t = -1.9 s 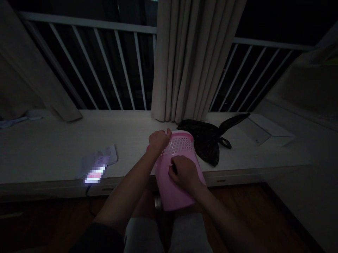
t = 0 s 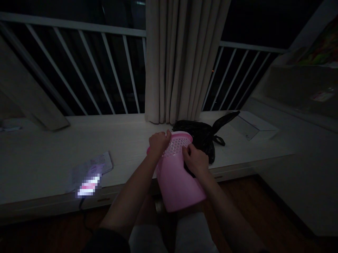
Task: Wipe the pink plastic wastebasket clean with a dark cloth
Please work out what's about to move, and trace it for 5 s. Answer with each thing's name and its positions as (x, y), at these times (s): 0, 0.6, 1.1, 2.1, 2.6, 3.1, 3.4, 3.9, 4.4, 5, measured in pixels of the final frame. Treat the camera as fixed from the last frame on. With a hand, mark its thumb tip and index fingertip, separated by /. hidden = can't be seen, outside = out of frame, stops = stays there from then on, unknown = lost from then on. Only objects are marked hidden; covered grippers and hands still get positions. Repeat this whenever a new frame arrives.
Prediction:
dark cloth: (189, 167) (165, 172) (175, 174) (187, 165) (191, 162) (187, 163) (181, 163) (174, 160) (167, 162) (174, 163)
right hand: (184, 147)/(187, 154) (159, 165)/(161, 165) (170, 157)/(168, 155) (191, 152)/(189, 151) (193, 151)/(190, 150) (186, 153)/(182, 152) (180, 152)/(176, 153) (173, 150)/(169, 151) (164, 158)/(162, 157) (171, 153)/(167, 154)

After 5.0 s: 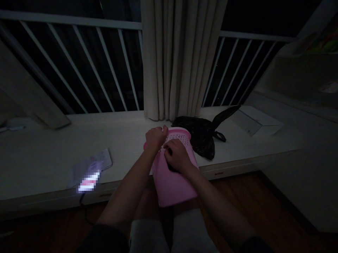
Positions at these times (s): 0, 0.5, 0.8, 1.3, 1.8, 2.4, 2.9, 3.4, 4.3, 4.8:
dark cloth: (171, 159) (178, 156) (178, 157) (185, 162) (184, 158) (175, 163) (179, 167) (190, 169) (173, 158) (169, 162)
right hand: (168, 149)/(164, 149) (177, 146)/(173, 145) (177, 147)/(174, 142) (184, 148)/(180, 141) (178, 144)/(178, 135) (165, 148)/(168, 134) (171, 155)/(171, 142) (181, 154)/(181, 143) (164, 146)/(166, 131) (163, 152)/(162, 137)

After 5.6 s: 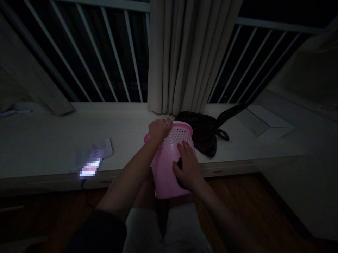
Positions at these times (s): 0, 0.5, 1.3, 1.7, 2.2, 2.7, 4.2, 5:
dark cloth: (180, 169) (194, 178) (185, 149) (175, 151) (181, 154) (187, 170) (169, 148) (181, 170)
left hand: (169, 119)/(164, 125) (170, 119)/(165, 125) (171, 118)/(165, 124) (171, 118)/(165, 124) (170, 118)/(165, 124) (167, 119)/(161, 126) (175, 123)/(161, 127) (174, 124)/(161, 127)
right hand: (175, 163)/(176, 145) (188, 162)/(191, 149) (185, 134)/(185, 136) (171, 142)/(173, 147) (167, 160)/(169, 165) (178, 169)/(182, 178) (155, 155)/(158, 156) (171, 173)/(175, 181)

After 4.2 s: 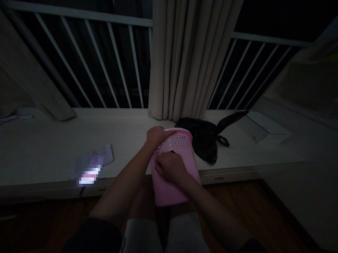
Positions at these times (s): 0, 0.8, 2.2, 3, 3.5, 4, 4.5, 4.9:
dark cloth: (171, 155) (183, 178) (174, 161) (178, 179) (180, 170) (176, 166) (183, 163) (190, 168)
right hand: (157, 163)/(159, 163) (173, 181)/(176, 189) (170, 150)/(171, 155) (170, 178)/(172, 184) (167, 176)/(170, 180) (169, 155)/(171, 159) (178, 148)/(182, 154) (187, 151)/(191, 158)

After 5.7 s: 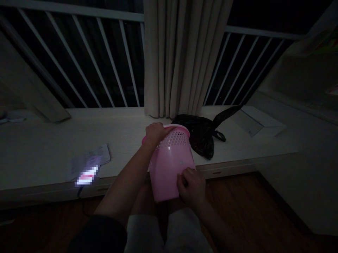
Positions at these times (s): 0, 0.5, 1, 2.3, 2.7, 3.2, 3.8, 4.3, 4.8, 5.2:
dark cloth: (185, 181) (172, 173) (168, 169) (189, 178) (180, 178) (163, 168) (158, 182) (161, 166) (165, 156) (167, 153)
right hand: (180, 174)/(183, 184) (162, 177)/(164, 180) (161, 158)/(163, 161) (186, 162)/(191, 171) (173, 176)/(176, 185) (149, 181)/(151, 181) (141, 177)/(144, 175) (150, 161)/(152, 161) (155, 149)/(158, 150) (158, 144)/(161, 147)

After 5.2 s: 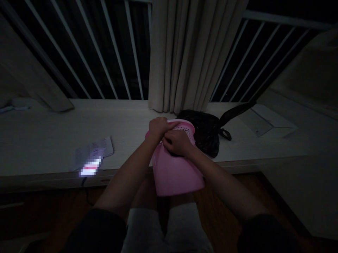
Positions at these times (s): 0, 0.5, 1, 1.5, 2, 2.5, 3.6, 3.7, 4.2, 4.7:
dark cloth: (172, 149) (173, 150) (177, 155) (189, 158) (196, 173) (187, 174) (192, 173) (191, 172) (189, 181) (188, 182)
right hand: (163, 140)/(165, 142) (166, 142)/(168, 145) (170, 146)/(172, 151) (185, 145)/(189, 152) (193, 156)/(197, 164) (180, 173)/(178, 172) (191, 165)/(191, 164) (187, 167)/(186, 164) (189, 162)/(186, 160) (188, 165)/(186, 169)

